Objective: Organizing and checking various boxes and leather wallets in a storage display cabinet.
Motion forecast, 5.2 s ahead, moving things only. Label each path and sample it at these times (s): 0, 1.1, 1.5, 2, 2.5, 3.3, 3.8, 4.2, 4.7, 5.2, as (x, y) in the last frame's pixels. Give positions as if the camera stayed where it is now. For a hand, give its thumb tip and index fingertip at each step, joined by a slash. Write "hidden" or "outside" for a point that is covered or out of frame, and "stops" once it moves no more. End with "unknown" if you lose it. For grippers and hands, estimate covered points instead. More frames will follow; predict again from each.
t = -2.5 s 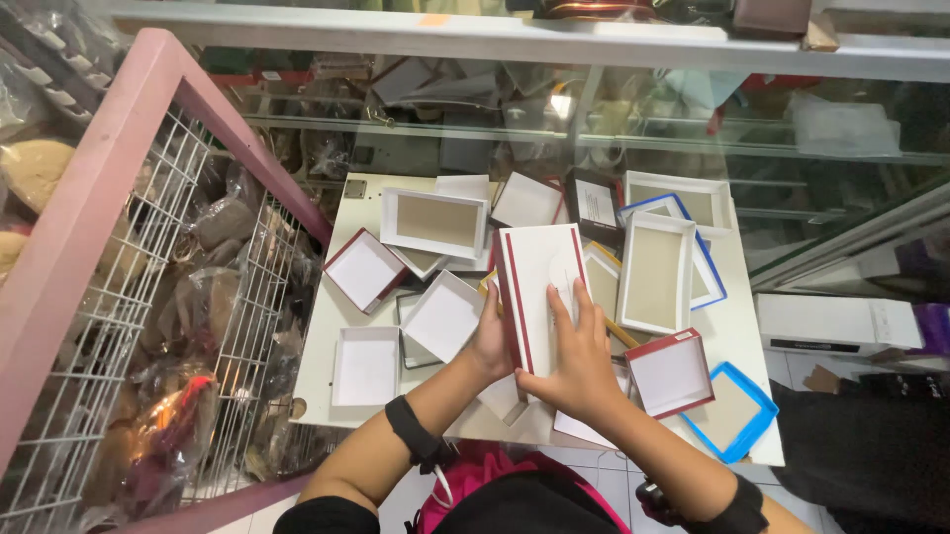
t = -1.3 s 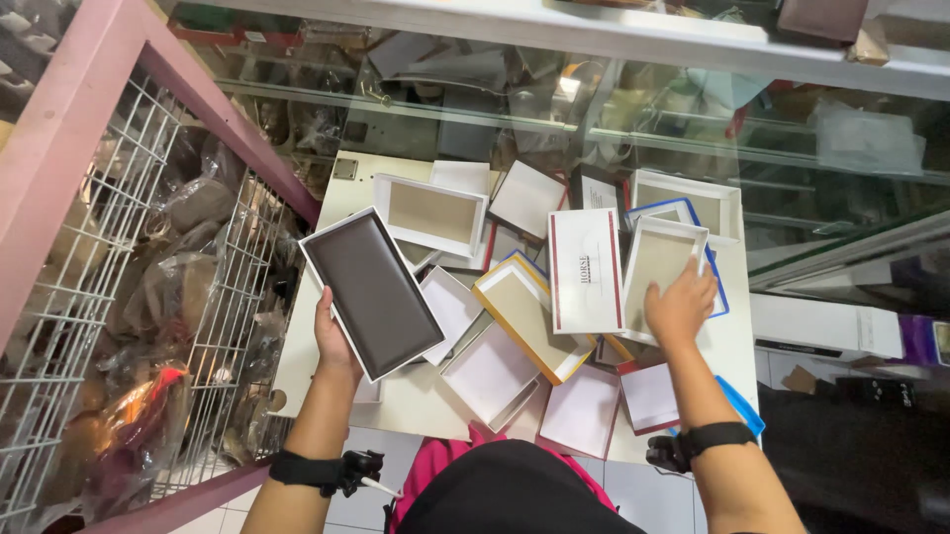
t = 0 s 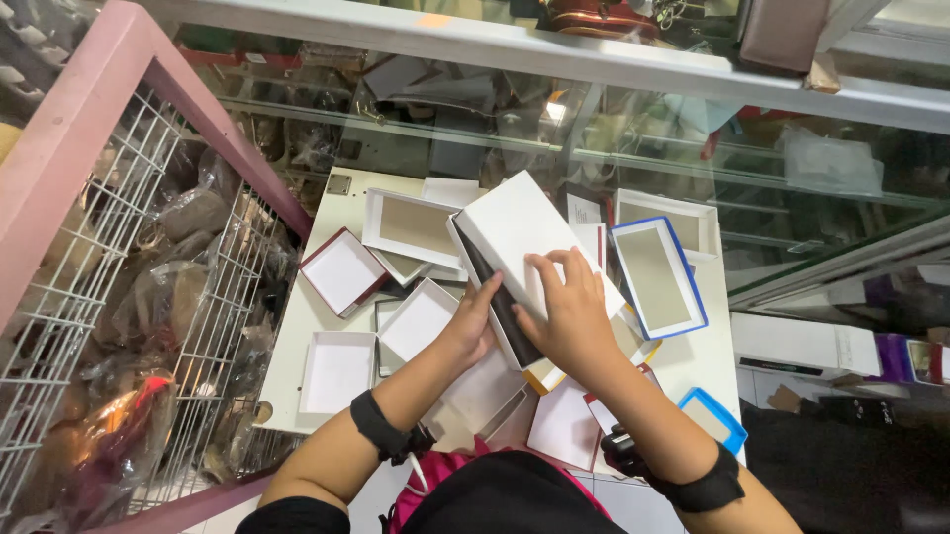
plain white box lid: (537, 260) (509, 261) (507, 266) (507, 264) (521, 301) (517, 312) (557, 323) (672, 369) (874, 452) outside
left hand: (498, 276)/(502, 257) (457, 258)/(506, 251) (456, 257)/(509, 247) (500, 284)/(505, 254) (507, 299)/(510, 286) (499, 312)/(501, 295) (528, 326)/(525, 297) (640, 371)/(636, 345) (824, 455)/(812, 427) (937, 440)/(914, 402)
right hand: (524, 307)/(536, 253) (496, 323)/(507, 254) (490, 324)/(504, 258) (493, 316)/(509, 257) (544, 286)/(536, 285) (550, 319)/(544, 305) (604, 329)/(590, 312) (724, 407)/(701, 378) outside/(946, 494) outside

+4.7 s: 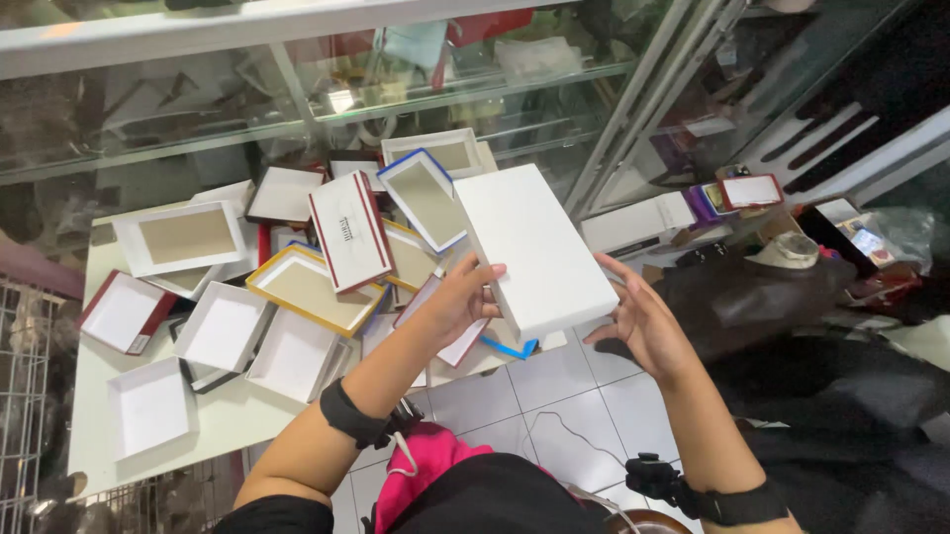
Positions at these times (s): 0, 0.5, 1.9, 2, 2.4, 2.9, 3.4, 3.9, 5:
plain white box lid: (531, 249) (581, 189) outside outside outside outside outside outside outside
left hand: (501, 270)/(507, 255) (553, 216)/(555, 199) (682, 30)/(623, 16) (645, 20)/(593, 5) outside outside outside outside outside
right hand: (630, 277)/(594, 256) (646, 236)/(638, 199) (727, 6)/outside outside outside outside outside outside outside

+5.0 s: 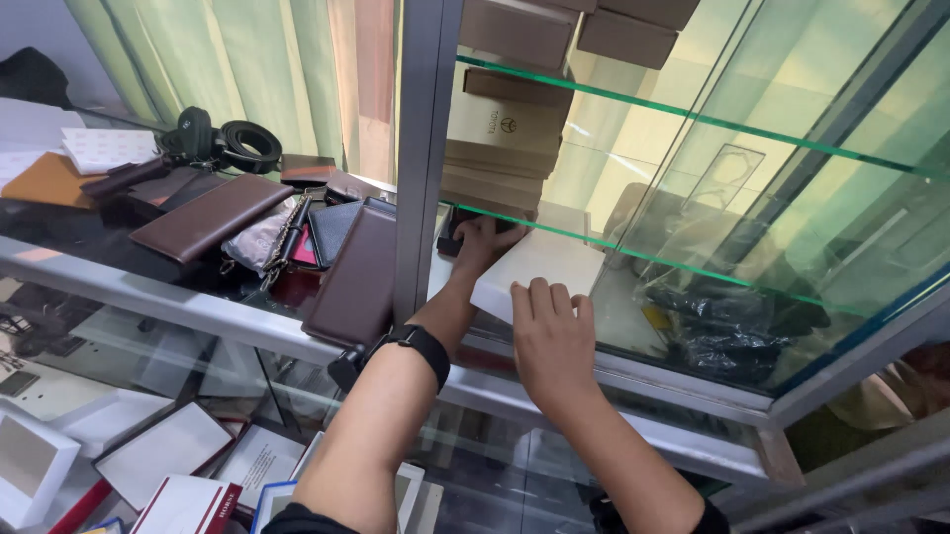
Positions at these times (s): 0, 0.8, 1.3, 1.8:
plain white box lid: (542, 276) (544, 274) (570, 263) (574, 255)
left hand: (500, 232)/(531, 214) (475, 249)/(505, 208) (509, 297)/(512, 261) (520, 290)/(524, 288)
right hand: (525, 320)/(516, 285) (526, 318)/(521, 278) (536, 306)/(540, 278) (541, 285)/(552, 271)

